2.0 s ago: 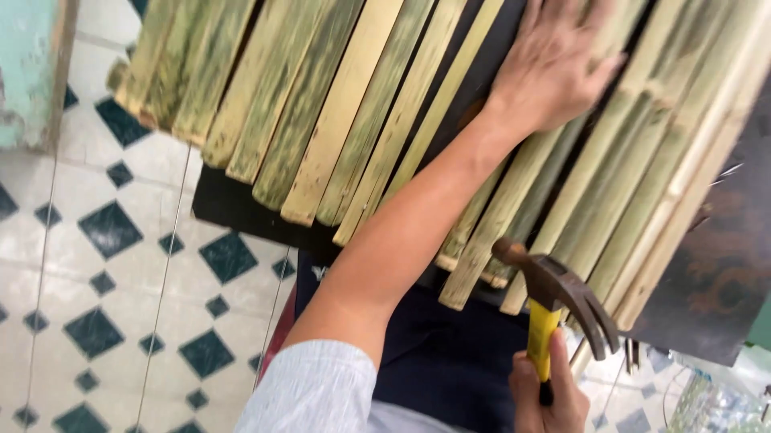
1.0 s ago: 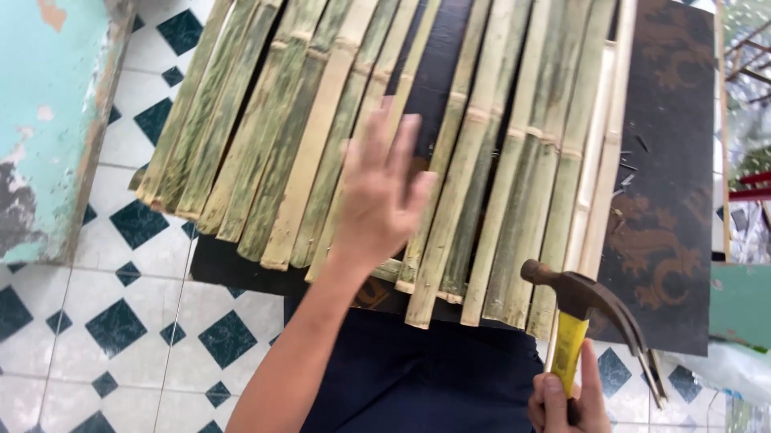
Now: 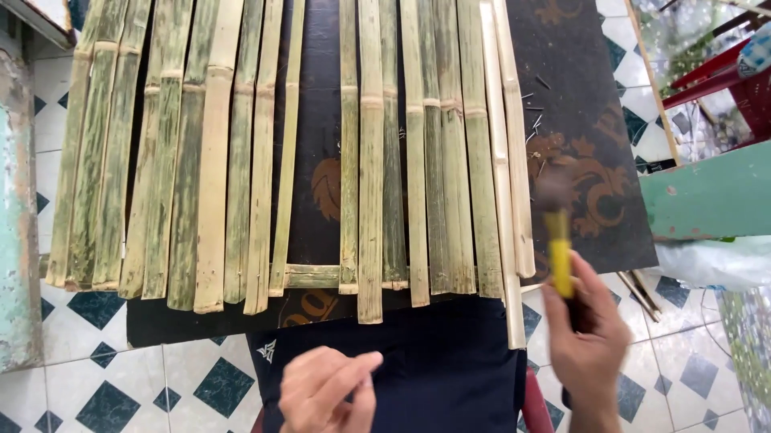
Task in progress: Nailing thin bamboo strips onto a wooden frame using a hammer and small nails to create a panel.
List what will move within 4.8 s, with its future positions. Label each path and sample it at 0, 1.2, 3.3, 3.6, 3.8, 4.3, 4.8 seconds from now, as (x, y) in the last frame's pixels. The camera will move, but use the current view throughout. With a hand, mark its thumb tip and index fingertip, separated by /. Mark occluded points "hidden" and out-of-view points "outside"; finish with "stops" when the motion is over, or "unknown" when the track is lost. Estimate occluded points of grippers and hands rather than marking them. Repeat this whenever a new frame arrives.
claw hammer with yellow and black handle: (561, 267) (458, 210) stops
small metal nail: hidden hidden (533, 99) (531, 89) (552, 74) outside outside
left hand: (365, 365)/(379, 358) (379, 356)/(381, 357) unknown
right hand: (543, 294)/(572, 255) (541, 201)/(541, 185) (542, 111)/(544, 109) (545, 99)/(545, 98) (565, 80)/(560, 77) outside outside

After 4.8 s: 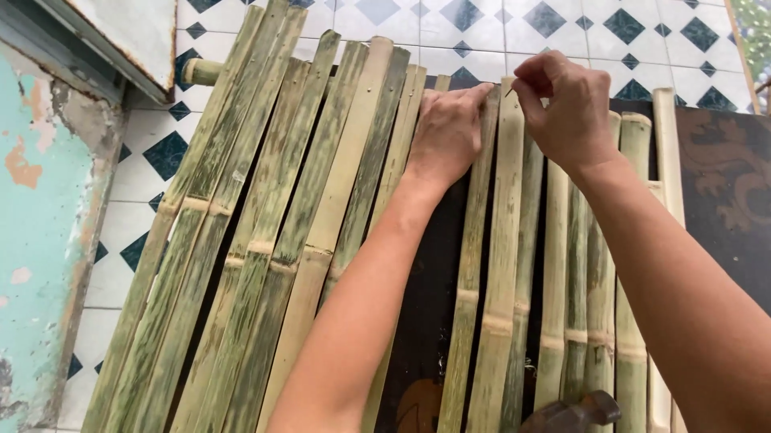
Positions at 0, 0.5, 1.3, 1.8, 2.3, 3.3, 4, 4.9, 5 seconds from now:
small metal nail: (508, 91) (497, 95) (495, 104) hidden hidden hidden hidden hidden hidden
left hand: (473, 108)/(491, 82) (499, 122)/(497, 100) (497, 114)/(497, 104) (478, 110)/(489, 115) (456, 160)/(500, 132) (531, 269)/(547, 226) (531, 270)/(548, 229) unknown
right hand: (515, 79)/(520, 75) (501, 97)/(502, 91) (501, 100)/(500, 101) (644, 139)/(640, 134) (762, 348)/(752, 343) outside outside outside outside

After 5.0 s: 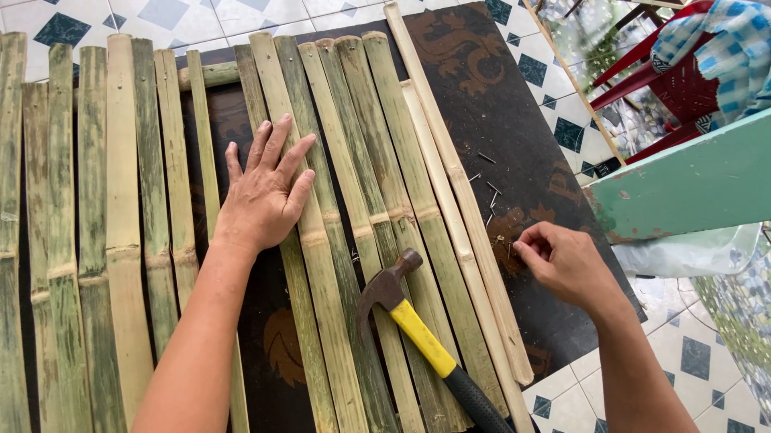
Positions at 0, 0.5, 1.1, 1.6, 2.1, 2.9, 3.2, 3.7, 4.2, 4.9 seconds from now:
small metal nail: (493, 188) (493, 188) (493, 187) (494, 183) (494, 182) (410, 97) (298, 49) (246, 48) (232, 42) (239, 50)
left hand: (312, 177)/(314, 141) (311, 176)/(313, 140) (311, 174)/(313, 139) (310, 173)/(312, 138) (308, 170)/(312, 131) (305, 168)/(300, 123) (308, 168)/(304, 126) stops
right hand: (520, 250)/(523, 251) (501, 201)/(497, 189) (506, 191)/(506, 186) (503, 191)/(503, 186) (511, 187)/(503, 179) (415, 100)/(417, 101) (302, 52)/(302, 55) (246, 45)/(243, 41) (230, 37)/(224, 36) (235, 39)/(233, 43)

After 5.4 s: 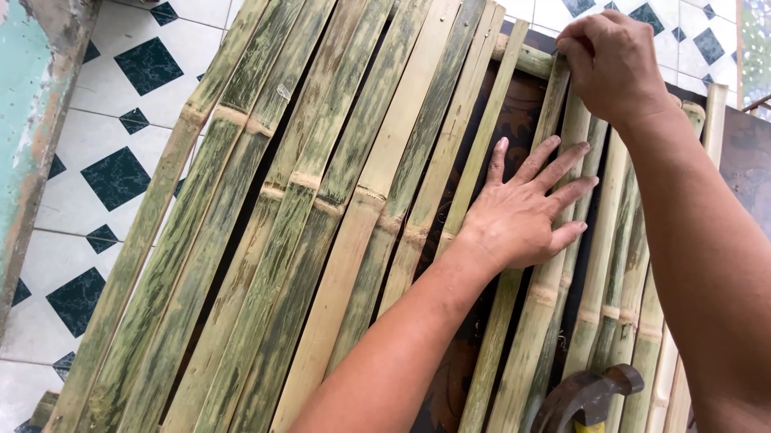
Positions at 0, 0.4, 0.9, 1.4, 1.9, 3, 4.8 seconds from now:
small metal nail: (558, 54) (570, 60) (569, 63) (573, 61) (571, 59) hidden (572, 65)
left hand: (583, 224)/(594, 178) (584, 224)/(594, 177) (582, 224)/(592, 177) (572, 143)/(572, 99) (571, 62)/(575, 72) (566, 67)/(573, 80) (562, 76)/(567, 98)
right hand: (567, 37)/(563, 42) (587, 45)/(585, 49) (582, 47)/(580, 52) (581, 52)/(577, 53) (582, 56)/(578, 50) (646, 124)/(650, 97) unknown

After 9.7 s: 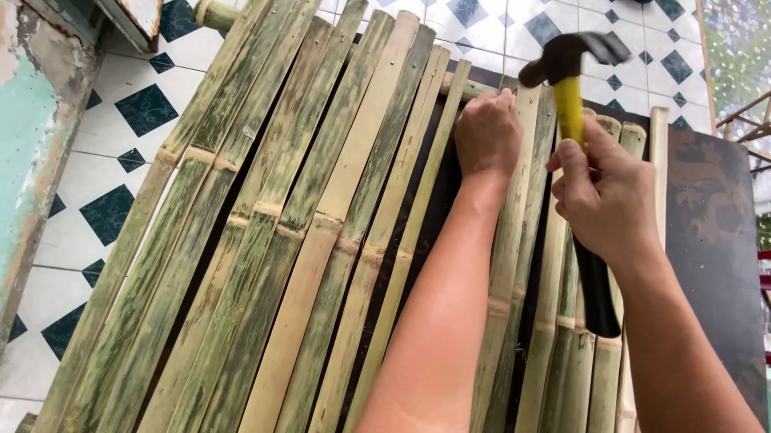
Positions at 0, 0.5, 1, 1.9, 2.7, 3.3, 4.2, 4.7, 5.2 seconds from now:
right hand: (567, 144)/(552, 146) (565, 144)/(551, 161) (567, 147)/(554, 154) (565, 149)/(552, 159) (563, 147)/(549, 159) (569, 142)/(554, 133) (571, 139)/(562, 109) (554, 144)/(540, 159) (568, 142)/(561, 116)

